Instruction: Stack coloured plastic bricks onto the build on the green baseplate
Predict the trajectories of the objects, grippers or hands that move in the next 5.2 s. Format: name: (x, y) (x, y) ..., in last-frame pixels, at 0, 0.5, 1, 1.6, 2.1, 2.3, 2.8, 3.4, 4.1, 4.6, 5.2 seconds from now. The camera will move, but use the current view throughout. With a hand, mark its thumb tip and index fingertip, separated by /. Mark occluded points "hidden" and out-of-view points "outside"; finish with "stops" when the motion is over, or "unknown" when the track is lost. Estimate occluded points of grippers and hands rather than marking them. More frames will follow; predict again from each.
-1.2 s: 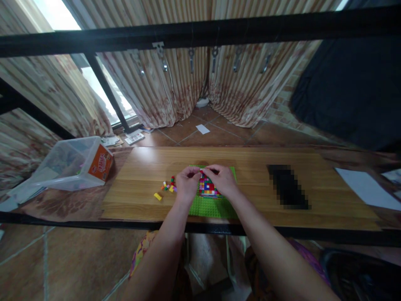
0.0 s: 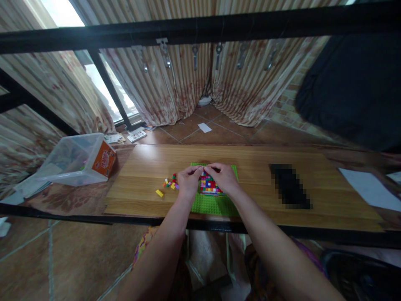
small red brick: hidden hidden hidden hidden hidden hidden hidden (201, 164) (211, 164) (211, 165) (202, 171)
left hand: (204, 169)/(204, 168) (204, 169)/(204, 168) (205, 168)/(203, 170) (205, 166)/(207, 168) (204, 167)/(207, 168) (203, 166)/(207, 170) (175, 178)/(175, 178) (201, 168)/(202, 167) (214, 168)/(210, 168) (212, 169)/(209, 169) (197, 177)/(203, 170)
right hand: (205, 168)/(203, 169) (205, 168)/(203, 169) (206, 167)/(204, 169) (211, 164)/(207, 169) (208, 166)/(206, 169) (209, 166)/(207, 170) (219, 160)/(217, 162) (214, 163)/(210, 162) (212, 165)/(209, 167) (213, 166)/(211, 167) (208, 171)/(208, 171)

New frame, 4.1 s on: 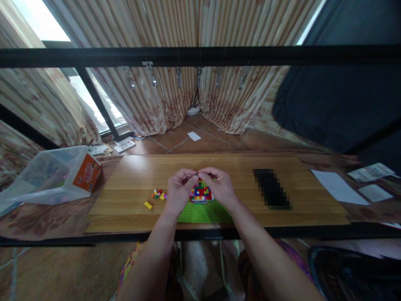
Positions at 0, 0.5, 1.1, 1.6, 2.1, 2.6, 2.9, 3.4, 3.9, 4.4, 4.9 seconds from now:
small red brick: (198, 173) (198, 174) (190, 180) (189, 181) (189, 181) (186, 179) (189, 174) (186, 175) (190, 181) stops
left hand: (200, 176)/(197, 177) (199, 178)/(196, 178) (186, 186)/(192, 179) (186, 187)/(192, 179) (188, 187)/(196, 181) (186, 183)/(190, 177) (190, 179)/(191, 173) (187, 177)/(188, 171) (189, 183)/(194, 180) (189, 185)/(197, 181) (188, 185)/(197, 182)

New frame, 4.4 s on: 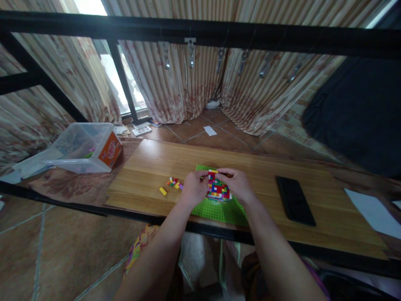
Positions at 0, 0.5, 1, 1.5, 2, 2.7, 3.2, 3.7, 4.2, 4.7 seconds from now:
small light blue brick: hidden hidden hidden hidden (203, 174) (213, 172) (200, 164) (202, 161) stops
left hand: (206, 178)/(214, 175) (205, 178)/(214, 177) (177, 179)/(182, 176) (185, 188)/(189, 187) (208, 179)/(206, 173) (218, 178)/(215, 177) (208, 166)/(202, 170) (210, 163)/(204, 168) (215, 163)/(206, 167) (214, 163)/(205, 166)
right hand: (215, 175)/(215, 172) (214, 175)/(214, 173) (235, 164)/(233, 166) (233, 166)/(231, 167) (214, 175)/(212, 172) (215, 175)/(212, 174) (292, 182)/(309, 187) (274, 195)/(300, 196) (269, 193)/(293, 192) (288, 201)/(288, 195)

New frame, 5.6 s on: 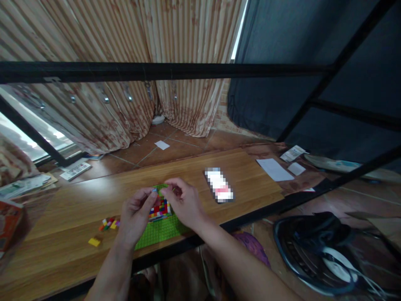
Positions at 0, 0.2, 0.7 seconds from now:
left hand: (159, 194)/(159, 194) (155, 193)/(158, 193) (146, 190)/(149, 197)
right hand: (163, 190)/(163, 187) (150, 191)/(152, 191) (145, 194)/(146, 196)

